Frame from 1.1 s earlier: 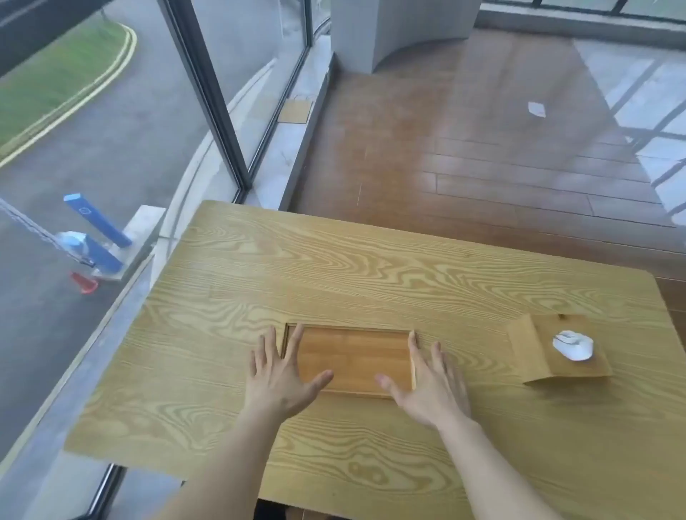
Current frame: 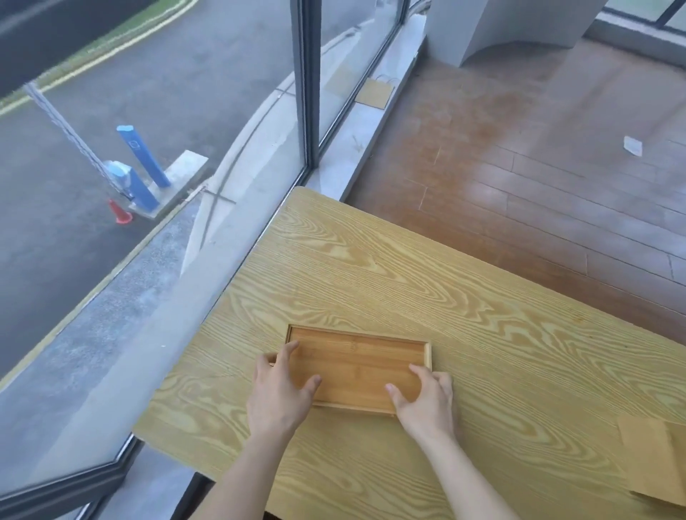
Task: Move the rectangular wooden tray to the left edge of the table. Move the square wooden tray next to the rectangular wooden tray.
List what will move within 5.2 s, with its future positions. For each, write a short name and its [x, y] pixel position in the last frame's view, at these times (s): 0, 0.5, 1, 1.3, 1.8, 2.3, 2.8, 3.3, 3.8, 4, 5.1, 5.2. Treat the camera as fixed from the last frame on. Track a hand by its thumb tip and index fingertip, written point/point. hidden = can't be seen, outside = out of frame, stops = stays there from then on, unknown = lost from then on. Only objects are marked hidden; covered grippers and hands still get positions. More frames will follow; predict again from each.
rectangular wooden tray: [357, 370] [254, 337] [238, 326] [247, 322] [250, 321] [246, 316] [246, 315] [254, 306] stops
left hand: [319, 373]/[294, 339] [224, 367]/[196, 358] [231, 371]/[204, 361] [231, 363]/[202, 346] [254, 371]/[232, 331] [250, 365]/[228, 325] [251, 362]/[228, 323] [295, 329]/[276, 280] [454, 355]/[438, 293] [551, 391]/[529, 324] outside/[655, 422] outside/[655, 426]
right hand: [388, 384]/[410, 365] [287, 313]/[302, 299] [248, 283]/[262, 270] [255, 314]/[264, 284] [259, 340]/[267, 296] [255, 334]/[264, 292] [255, 331]/[270, 287] [319, 333]/[346, 288] [479, 388]/[516, 346] [580, 425]/[620, 387] outside outside

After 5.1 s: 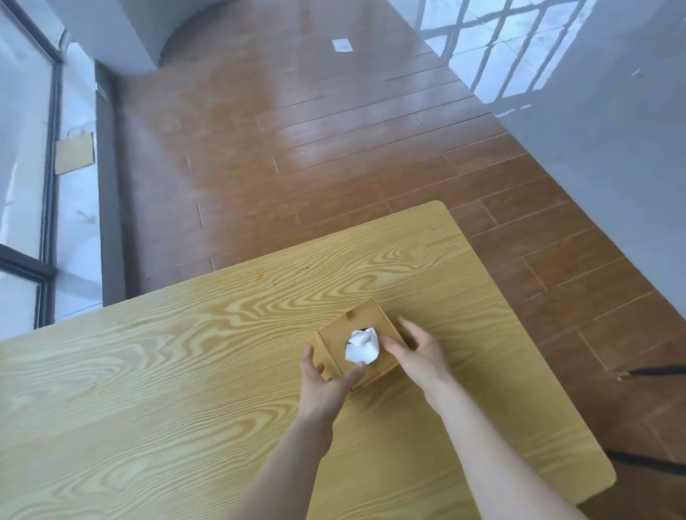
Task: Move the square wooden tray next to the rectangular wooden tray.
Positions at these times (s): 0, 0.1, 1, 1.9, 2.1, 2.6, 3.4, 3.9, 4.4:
square wooden tissue box: [362, 345] [361, 346] [277, 355] outside outside outside outside outside outside
left hand: [366, 358]/[312, 338] [372, 366]/[317, 339] [274, 397]/[239, 356] outside outside outside outside outside outside
right hand: [377, 336]/[394, 315] [377, 338]/[386, 324] [301, 357]/[302, 342] outside outside outside outside outside outside

